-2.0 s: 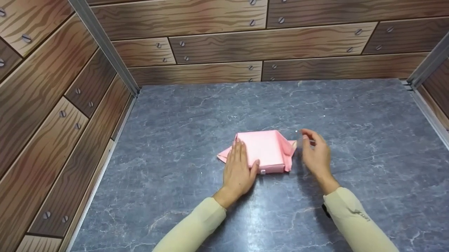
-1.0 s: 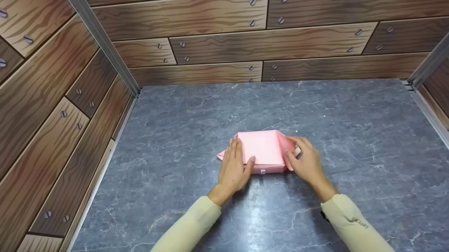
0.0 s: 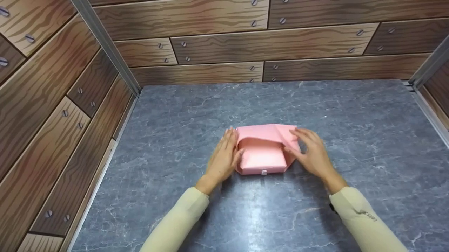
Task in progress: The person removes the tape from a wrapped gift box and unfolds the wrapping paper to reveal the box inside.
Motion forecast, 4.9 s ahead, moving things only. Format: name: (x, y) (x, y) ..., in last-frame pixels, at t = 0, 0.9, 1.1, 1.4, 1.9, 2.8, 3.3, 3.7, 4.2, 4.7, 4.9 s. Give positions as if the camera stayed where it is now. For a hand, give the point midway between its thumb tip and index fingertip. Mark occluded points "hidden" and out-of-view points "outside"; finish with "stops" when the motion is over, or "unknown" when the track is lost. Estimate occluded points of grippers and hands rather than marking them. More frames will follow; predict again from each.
pink and cream wrapping paper: (265, 148) (260, 147) (260, 148) (260, 146) (259, 143) (258, 137) (258, 135) (257, 135) (257, 136) stops
left hand: (245, 142) (228, 126) (229, 127) (229, 126) (232, 118) (235, 130) (233, 130) (233, 136) (231, 137) (236, 139) (238, 142)
right hand: (292, 142) (298, 123) (298, 123) (298, 120) (297, 117) (284, 129) (285, 135) (286, 137) (286, 137) (289, 136) (290, 138)

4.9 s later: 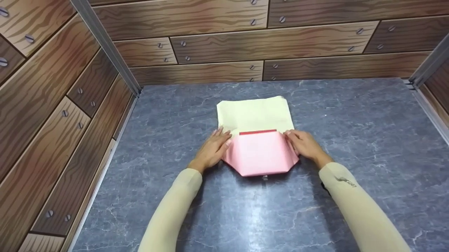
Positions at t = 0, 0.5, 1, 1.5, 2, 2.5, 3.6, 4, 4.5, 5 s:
pink and cream wrapping paper: (257, 138) (258, 140) (259, 142) (259, 143) (260, 145) (262, 157) (265, 174) stops
red gift box: (259, 137) (259, 137) (259, 137) (259, 137) (259, 137) (259, 137) (259, 137) (259, 137) (264, 151) (264, 150)
left hand: (238, 141) (237, 144) (235, 145) (233, 147) (232, 150) (233, 160) (241, 195) stops
right hand: (290, 137) (292, 137) (294, 137) (295, 140) (295, 142) (303, 150) (300, 201) (298, 204) stops

